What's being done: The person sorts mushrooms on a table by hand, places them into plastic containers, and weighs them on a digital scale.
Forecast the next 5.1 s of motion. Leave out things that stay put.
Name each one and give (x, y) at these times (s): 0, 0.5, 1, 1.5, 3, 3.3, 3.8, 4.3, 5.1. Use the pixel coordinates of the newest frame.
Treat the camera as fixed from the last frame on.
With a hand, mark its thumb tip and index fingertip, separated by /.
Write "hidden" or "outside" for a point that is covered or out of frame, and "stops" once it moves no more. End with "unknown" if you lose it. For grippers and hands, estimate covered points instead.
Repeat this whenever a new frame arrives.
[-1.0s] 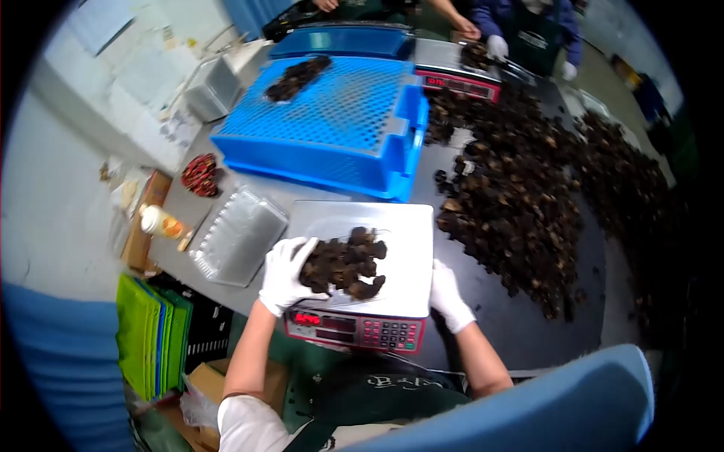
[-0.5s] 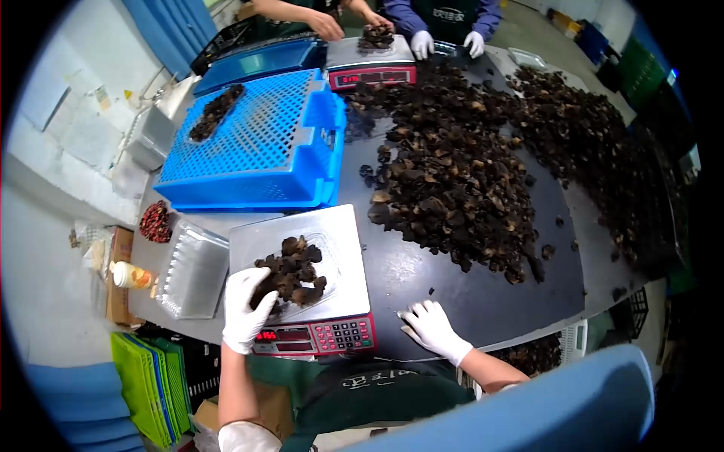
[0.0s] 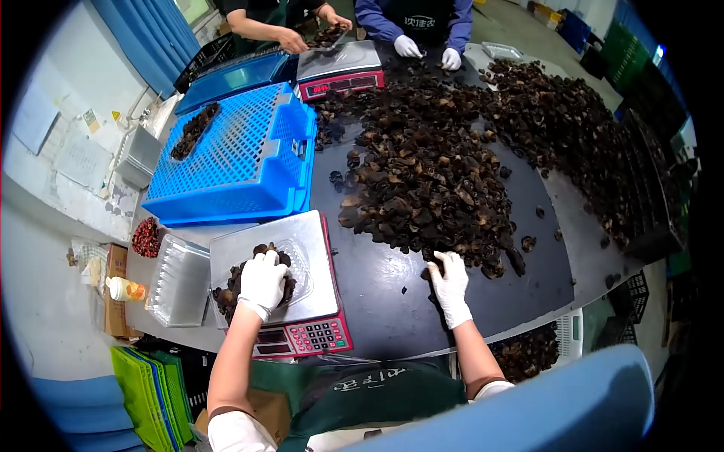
dark mushroom piece: (428, 273) (405, 289) (404, 271) (252, 282) hidden hidden hidden hidden hidden
dark mushroom piece: hidden hidden hidden hidden (438, 266) (435, 277) (395, 327) (262, 311) hidden
dark mushroom piece: hidden hidden hidden hidden hidden hidden hidden (447, 258) (268, 291)
left hand: (281, 281)/(285, 273) (264, 268)/(265, 264) (205, 295)/(205, 290) (247, 326)/(243, 320) (388, 358)/(393, 347) (386, 357)/(391, 346) (385, 346)/(382, 318) (271, 311)/(263, 307) (201, 327)/(192, 320)
right hand: (430, 265)/(437, 258) (406, 300)/(406, 281) (405, 257)/(405, 264) (259, 287)/(254, 278) (438, 262)/(447, 253) (438, 282)/(438, 274) (403, 331)/(399, 316) (448, 257)/(448, 250) (273, 293)/(266, 284)

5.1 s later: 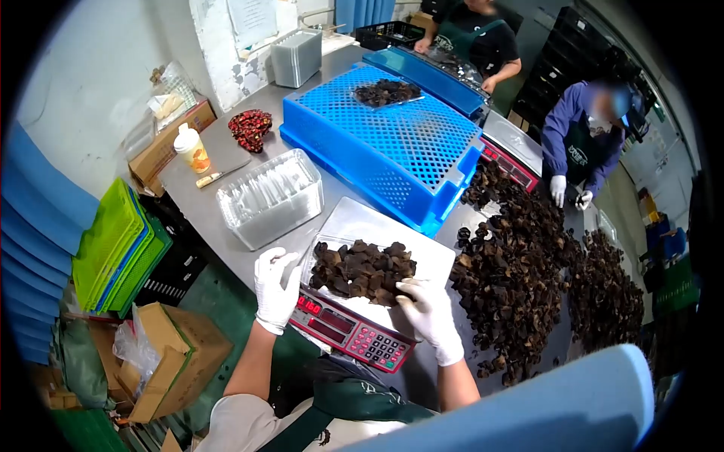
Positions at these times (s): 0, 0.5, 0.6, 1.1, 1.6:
clear plastic tray of dark mushrooms: (362, 272) (363, 273) (367, 272) (384, 186) (420, 119)
left hand: (295, 270)/(294, 257) (303, 273)/(300, 261) (311, 273)/(311, 263) (330, 194)/(328, 186) (342, 175)/(343, 161)
right hand: (405, 298)/(406, 287) (424, 299)/(428, 287) (423, 297)/(425, 285) (442, 201)/(446, 191) (457, 262)/(454, 251)

